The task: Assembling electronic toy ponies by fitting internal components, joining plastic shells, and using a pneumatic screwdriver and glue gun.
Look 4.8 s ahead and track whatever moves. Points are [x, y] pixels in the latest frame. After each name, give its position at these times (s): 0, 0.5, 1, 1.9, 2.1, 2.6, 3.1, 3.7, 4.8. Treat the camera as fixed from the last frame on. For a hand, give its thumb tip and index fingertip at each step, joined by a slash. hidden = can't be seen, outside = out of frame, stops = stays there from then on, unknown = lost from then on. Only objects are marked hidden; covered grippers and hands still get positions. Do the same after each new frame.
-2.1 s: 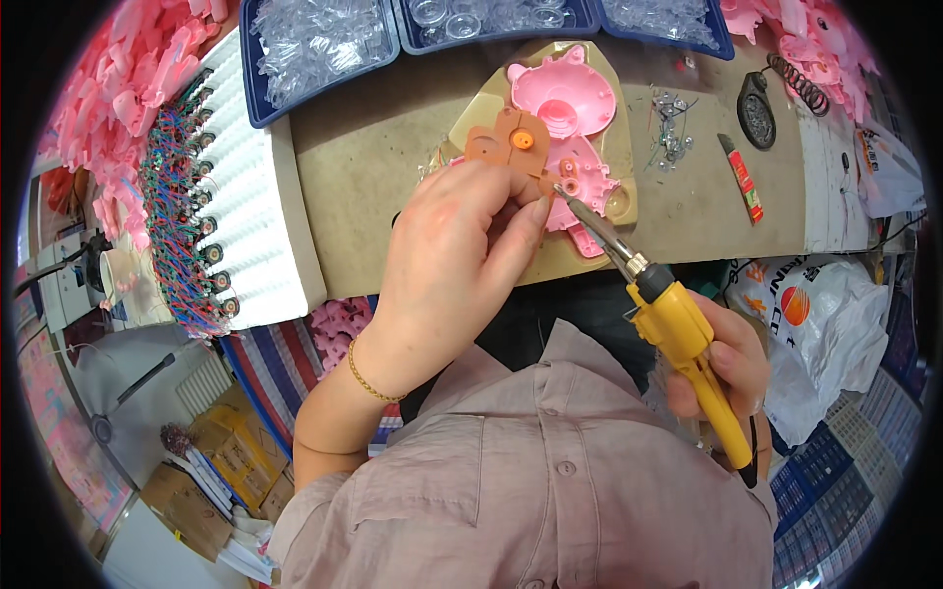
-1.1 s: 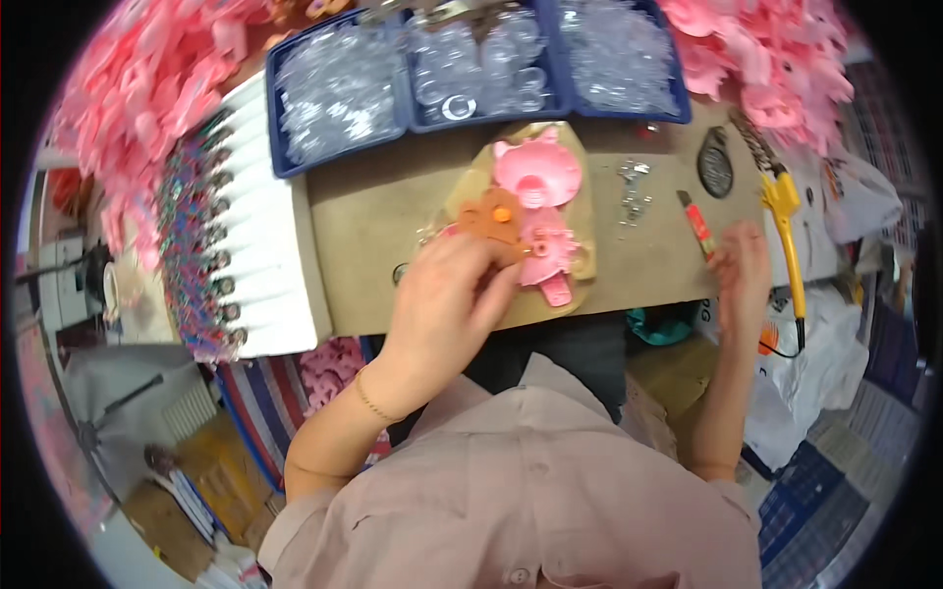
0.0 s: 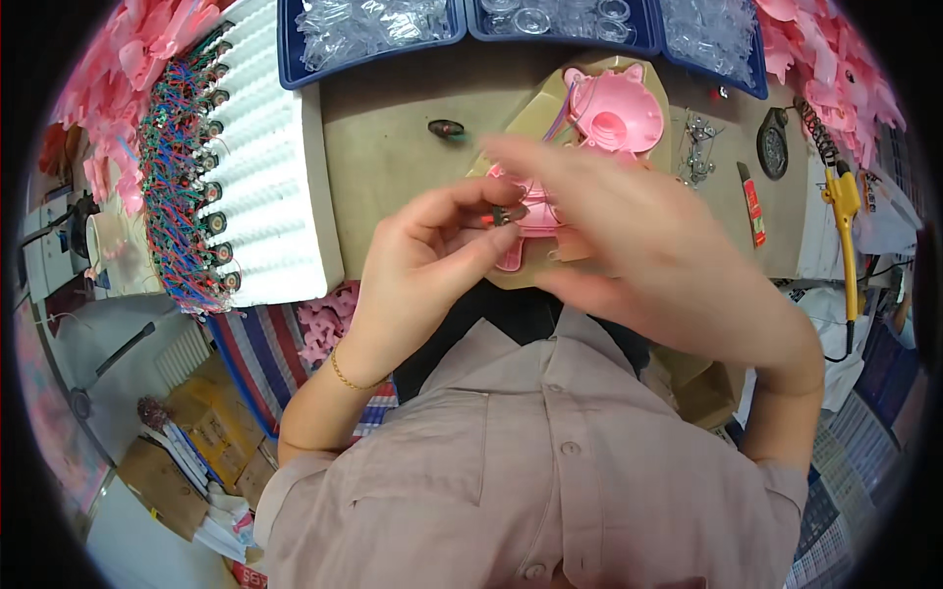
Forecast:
orange-brown gearbox module: hidden hidden [603, 225] [603, 225] [603, 225] [603, 225] [594, 216] [563, 276] [563, 271]
wire harness with circuit board, speaker and LEDs: [501, 215] [501, 199] [498, 203] [510, 202] [508, 200] [490, 178] [574, 127] [561, 130] [526, 150]
left hand: [508, 229]/[507, 188] [486, 202]/[475, 209] [482, 250]/[496, 205] [490, 253]/[500, 198] [481, 259]/[496, 198] [469, 258]/[499, 195] [561, 130]/[546, 120] [559, 146]/[548, 143] [533, 70]/[546, 79]
right hand: [559, 233]/[526, 167] [540, 213]/[541, 198] [511, 185]/[500, 147] [525, 195]/[497, 149] [514, 199]/[493, 146] [515, 197]/[497, 148] [651, 221]/[663, 209] [612, 321]/[620, 292] [636, 192]/[645, 183]

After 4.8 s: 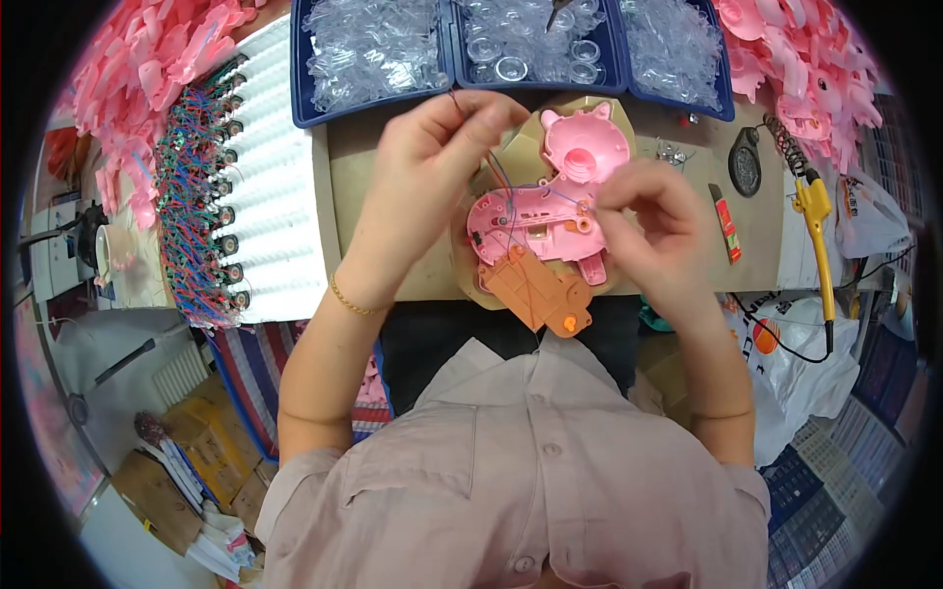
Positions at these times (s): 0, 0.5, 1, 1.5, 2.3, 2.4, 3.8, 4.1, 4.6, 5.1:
orange-brown gearbox module: [539, 292] [539, 292] [539, 292] [539, 292] [539, 292] [539, 292] [534, 233] [544, 225] [565, 224] [564, 219]
wire harness with circuit board, speaker and LEDs: [504, 184] [536, 202] [544, 199] [543, 163] [544, 164] [543, 165] [486, 174] stops
left hand: [507, 114]/[521, 121] [540, 207]/[559, 132] [545, 221]/[549, 197] [532, 174]/[526, 164] [542, 182]/[536, 168] [542, 181]/[536, 166] [474, 285]/[495, 249] [492, 263]/[505, 215] [546, 253]/[564, 200] [544, 254]/[564, 202]
right hand: [600, 215]/[607, 207] [612, 287]/[607, 271] [614, 233]/[609, 220] [552, 228]/[550, 214] [557, 214]/[555, 206] [557, 214]/[554, 206] [599, 249]/[549, 194] [604, 253]/[597, 181] [609, 241]/[602, 206] [588, 232]/[603, 214]

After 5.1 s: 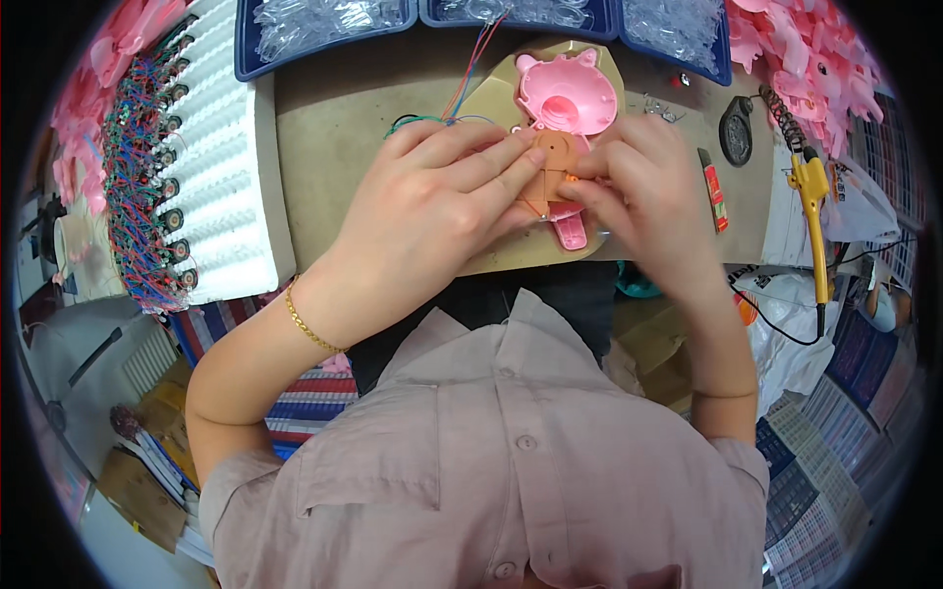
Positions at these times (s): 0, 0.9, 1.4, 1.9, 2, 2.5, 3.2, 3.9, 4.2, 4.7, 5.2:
orange-brown gearbox module: [542, 174] [559, 172] [523, 180] stops
wire harness with circuit board, speaker and LEDs: [448, 116] [448, 116] [459, 114] [490, 111] [503, 113] [528, 135] [487, 119] [500, 122] [538, 179] [570, 198] [593, 242]
left hand: [517, 213]/[542, 154] [531, 213]/[539, 155] [446, 163]/[439, 136] [487, 145]/[479, 118] [488, 157]/[488, 129] [501, 165]/[505, 137] [484, 128]/[481, 125] [492, 150]/[490, 131] [496, 202]/[515, 167] [526, 197]/[548, 165] [561, 226]/[587, 196]
right hand: [569, 189]/[588, 170] [580, 199]/[601, 156] [581, 165]/[588, 149] [506, 93]/[493, 85] [565, 103]/[540, 78] [522, 84]/[512, 56] [573, 113]/[572, 97] [528, 225]/[524, 200] [575, 282]/[576, 246] [627, 268]/[662, 211] [627, 279]/[633, 242]

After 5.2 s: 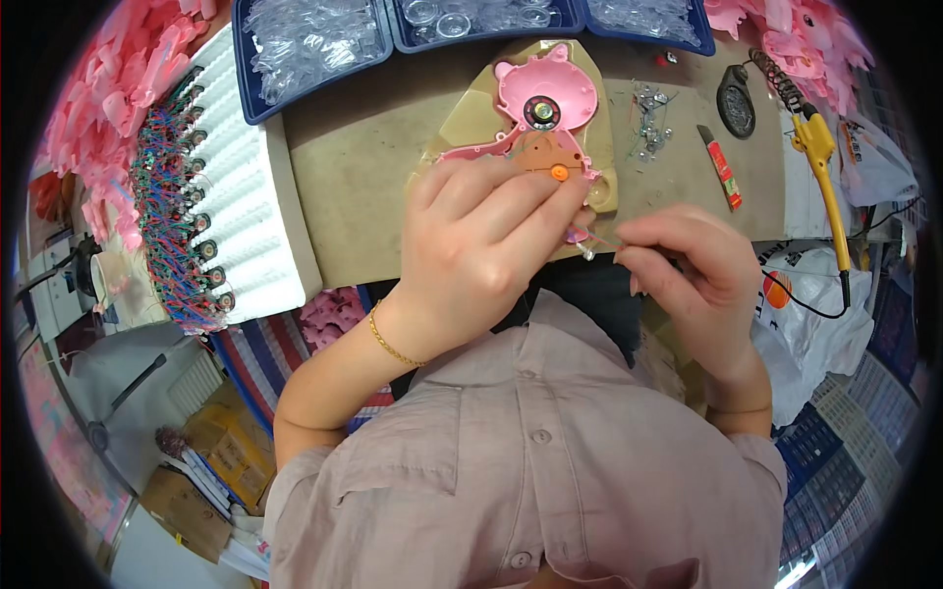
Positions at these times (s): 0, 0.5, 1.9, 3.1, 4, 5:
wire harness with circuit board, speaker and LEDs: [575, 230] [503, 170] stops
pink pony shell half with leg: hidden hidden hidden hidden [74, 176] [395, 204]
small clear plastic piece: hidden hidden hidden hidden [612, 196] [590, 181]
left hand: [552, 220]/[570, 187] [512, 227]/[528, 198] [531, 235]/[540, 214] [304, 102]/[291, 72] [48, 228]/[46, 203] [372, 252]/[330, 139]
right hand: [622, 264]/[622, 226] [623, 223]/[631, 216] [607, 201]/[596, 178] [572, 6]/outside [609, 223]/[617, 190] [641, 137]/[620, 101]

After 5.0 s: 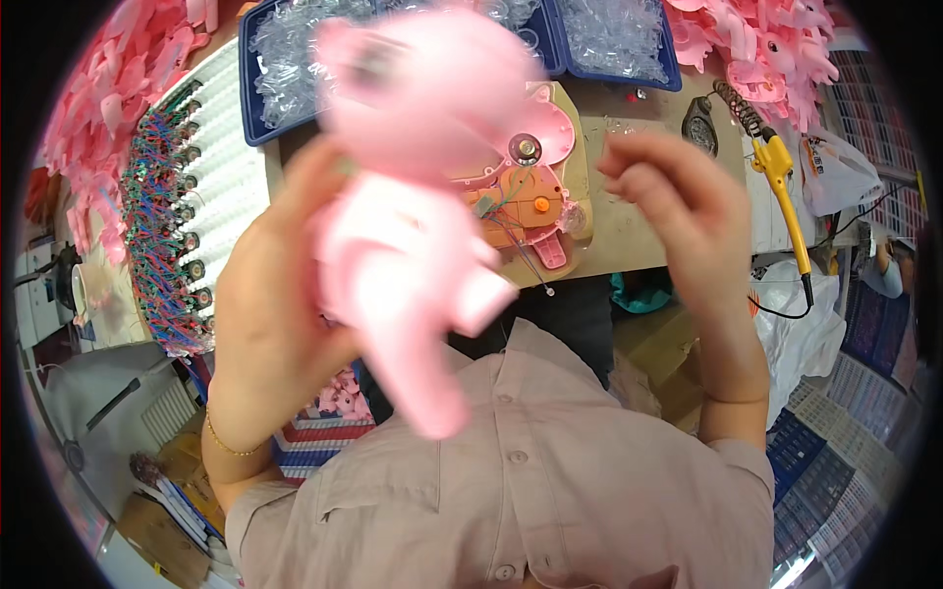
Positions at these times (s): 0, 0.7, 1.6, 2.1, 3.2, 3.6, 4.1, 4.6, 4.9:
wire harness with circuit board, speaker and LEDs: [488, 205] [494, 206] [476, 227] [476, 221] [510, 205] [488, 204] hidden hidden hidden
pink pony shell half with leg: [405, 228] [374, 190] [450, 194] [450, 190] [562, 183] [560, 182] [499, 206] [492, 207] [514, 177]
left hand: [381, 273]/[348, 163] [350, 222]/[366, 189] [474, 244]/[455, 208] [476, 245]/[455, 207] [491, 261]/[495, 216] [498, 276]/[527, 223] [420, 276]/[421, 240] [437, 241]/[429, 190] [517, 238]/[520, 118]
right hand: [622, 173]/[604, 141] [522, 290]/[515, 277] [492, 230]/[499, 215] [495, 232]/[504, 221] [559, 233]/[516, 171] [536, 219]/[525, 144] [551, 250]/[472, 177] [544, 245]/[471, 174] [541, 240]/[501, 184]

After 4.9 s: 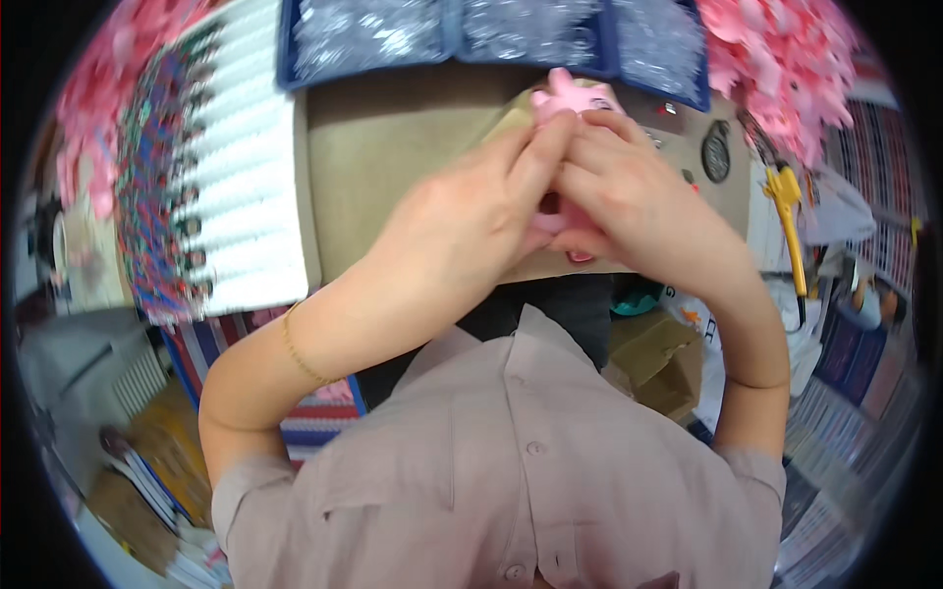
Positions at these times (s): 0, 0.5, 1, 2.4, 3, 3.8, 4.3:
pink pony shell half with leg: [560, 169] [536, 178] [543, 181] [555, 174] stops
left hand: [561, 230]/[591, 115] [528, 235]/[580, 167] [546, 237]/[575, 168] [589, 210]/[574, 138] [592, 192]/[589, 132] [551, 183]/[578, 124] [557, 169]/[581, 119]
right hand: [575, 234]/[547, 174] [575, 272]/[555, 285] [619, 206]/[606, 212] unknown

